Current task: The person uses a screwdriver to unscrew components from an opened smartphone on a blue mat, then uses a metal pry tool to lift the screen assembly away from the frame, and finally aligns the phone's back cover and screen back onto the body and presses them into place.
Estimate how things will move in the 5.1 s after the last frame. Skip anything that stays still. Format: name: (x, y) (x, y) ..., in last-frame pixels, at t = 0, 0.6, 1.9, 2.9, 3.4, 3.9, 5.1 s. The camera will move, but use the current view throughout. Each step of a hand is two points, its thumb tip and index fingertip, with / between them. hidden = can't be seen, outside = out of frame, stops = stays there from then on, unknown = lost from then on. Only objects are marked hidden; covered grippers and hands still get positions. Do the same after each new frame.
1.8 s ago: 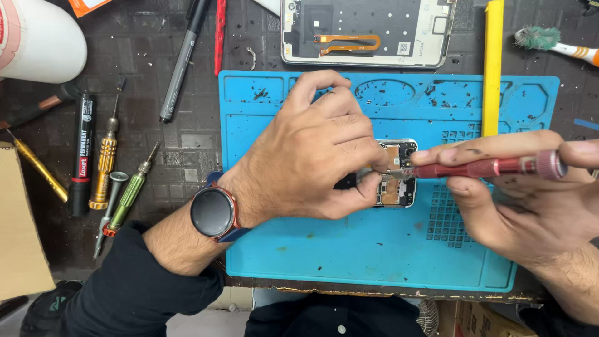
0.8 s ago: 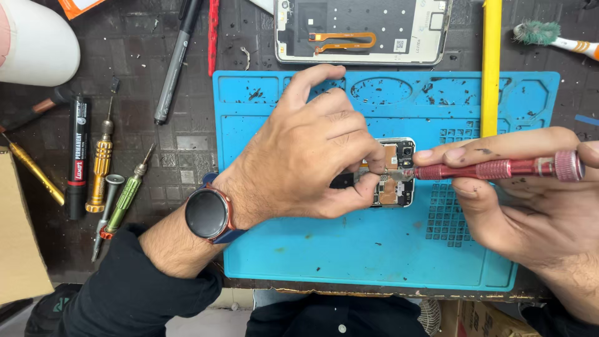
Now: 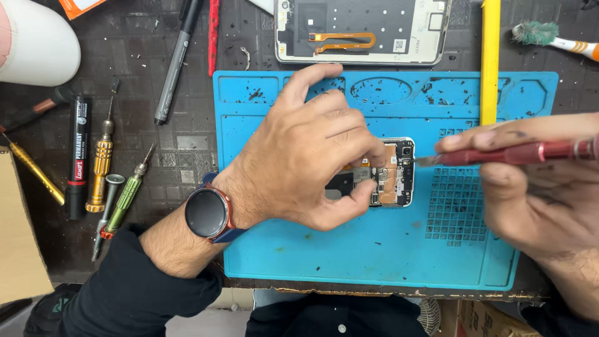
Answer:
red precision screwdriver: (513, 154) (498, 144) (481, 136) (469, 147) (468, 149) (469, 154) (442, 159)
left hand: (366, 183)/(365, 158) (364, 180)/(366, 163) (376, 218)/(368, 159) (370, 218)/(368, 158) (372, 217)/(362, 162) (373, 215)/(357, 165) (367, 213)/(347, 181)
right hand: (489, 153)/(495, 136) (467, 146)/(494, 125) (463, 144)/(538, 122) (456, 150)/(516, 139) (455, 164)/(524, 147) (447, 161)/(522, 149) (435, 174)/(478, 167)

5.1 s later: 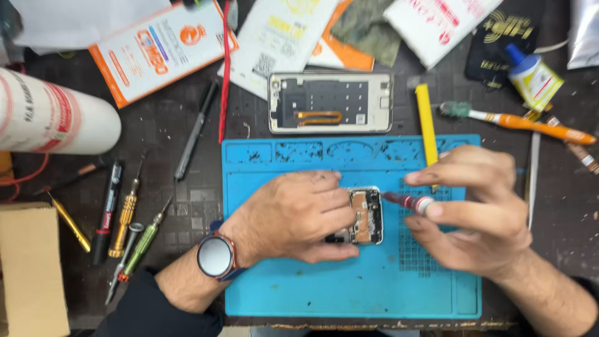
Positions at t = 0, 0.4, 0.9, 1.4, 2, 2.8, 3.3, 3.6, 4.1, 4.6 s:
red precision screwdriver: (408, 201) (404, 198) (407, 202) (407, 200) (412, 199) (410, 170) (436, 183) (437, 184) (436, 185) (455, 181)
left hand: (353, 252)/(332, 223) (348, 252)/(332, 226) (348, 253)/(330, 230) (348, 254)/(333, 231) (347, 252)/(332, 230) (358, 256)/(333, 232) (358, 204)/(351, 188) (358, 201)/(346, 193) stops
right hand: (406, 214)/(433, 207) (400, 202)/(422, 198) (395, 206)/(417, 201) (400, 209)/(417, 200) (396, 204)/(427, 198) (418, 173)/(441, 160) (435, 189)/(468, 161) (435, 191)/(468, 161) (436, 195)/(468, 164) (451, 192)/(482, 139)

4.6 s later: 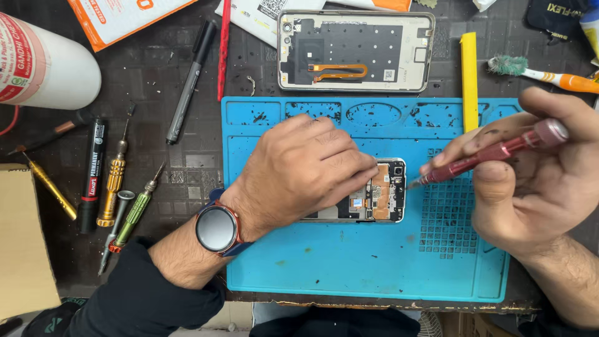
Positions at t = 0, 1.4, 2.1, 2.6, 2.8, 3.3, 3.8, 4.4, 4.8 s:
red precision screwdriver: (490, 154) (461, 165) (459, 186) (447, 228) (449, 227) (444, 225) stops
right hand: (484, 167)/(531, 106) (451, 174)/(496, 125) (449, 192)/(486, 149) (440, 228)/(466, 242) (436, 236)/(474, 236) (444, 226)/(469, 241) (421, 219)/(454, 221) (429, 225)/(473, 236) (425, 235)/(472, 241)

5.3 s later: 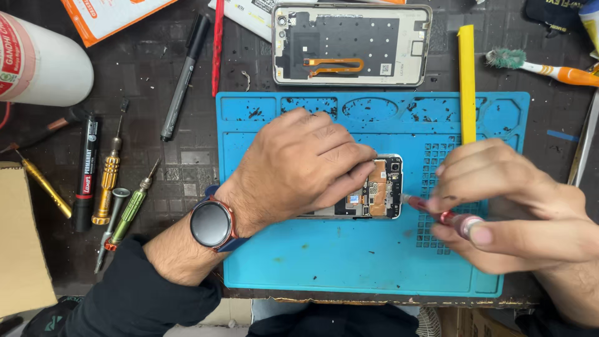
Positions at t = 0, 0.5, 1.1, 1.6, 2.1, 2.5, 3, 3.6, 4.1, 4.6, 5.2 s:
red precision screwdriver: (445, 217) (440, 215) (440, 215) (464, 181) (462, 176) (462, 175) (480, 184) (438, 213) (433, 220) (431, 233) (428, 235)
left hand: (370, 168)/(359, 157) (368, 167)/(359, 158) (367, 167)/(359, 157) (368, 167)/(361, 157) (368, 167)/(360, 157) (368, 167)/(361, 157) (362, 177)/(363, 156) (362, 170)/(366, 154) stops
right hand: (426, 217)/(462, 223) (432, 226)/(462, 225) (420, 221)/(455, 222) (449, 173)/(460, 171) (453, 172)/(498, 162) (453, 173)/(504, 160) (460, 176)/(461, 169) (422, 218)/(464, 199) (409, 227)/(447, 220) (423, 248)/(449, 240) (423, 244)/(453, 256)

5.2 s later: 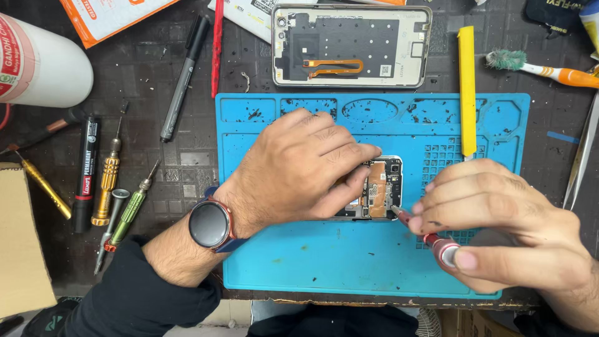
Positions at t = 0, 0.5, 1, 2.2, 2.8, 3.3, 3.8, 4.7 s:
red precision screwdriver: (428, 237) (436, 235) (431, 239) (426, 239) (427, 240) (474, 212) (505, 157) (542, 91)
phone back cover with orange flex cable: (351, 46) (351, 46) (351, 46) (351, 46) (351, 46) (351, 46) (358, 46) (294, 28)
yellow utility knife: (468, 92) (468, 92) (468, 92) (468, 92) (468, 92) (468, 92) (468, 92) (499, 75)
left hand: (362, 170)/(365, 155) (361, 171)/(364, 156) (362, 169)/(365, 155) (362, 170)/(365, 155) (356, 157)/(361, 147) (250, 45)/(253, 36) (288, 59)/(272, 61) outside
right hand: (423, 245)/(453, 258) (418, 247)/(456, 252) (423, 238)/(451, 253) (424, 255)/(450, 257) (416, 258)/(440, 258) (449, 217)/(492, 215) (554, 85)/(573, 69) (504, 96)/(529, 90)

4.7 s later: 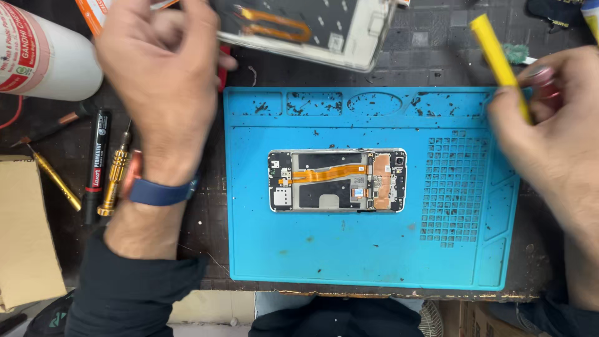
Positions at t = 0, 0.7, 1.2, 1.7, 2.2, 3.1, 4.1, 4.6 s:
red precision screwdriver: (545, 86) (558, 82) (560, 81) (558, 80) (517, 93) (387, 106) (515, 51) hidden
phone back cover with orange flex cable: (301, 23) (303, 107) (322, 176) (315, 172) (339, 175) (331, 180) (353, 69) (303, 54)
yellow utility knife: (503, 69) (519, 67) (520, 67) (521, 66) (515, 66) stops
left hand: outside (240, 25)/(249, 33) (288, 91)/(288, 94) (294, 84)/(297, 88) (326, 85)/(329, 97) (300, 63)/(303, 95) (299, 85)/(291, 44) (246, 56)/(243, 27)
right hand: (507, 92)/(532, 86) (523, 88)/(548, 89) (526, 87)/(545, 85) (528, 92)/(549, 85) (486, 108)/(504, 100) (363, 122)/(380, 109) (501, 73)/(498, 91) unknown

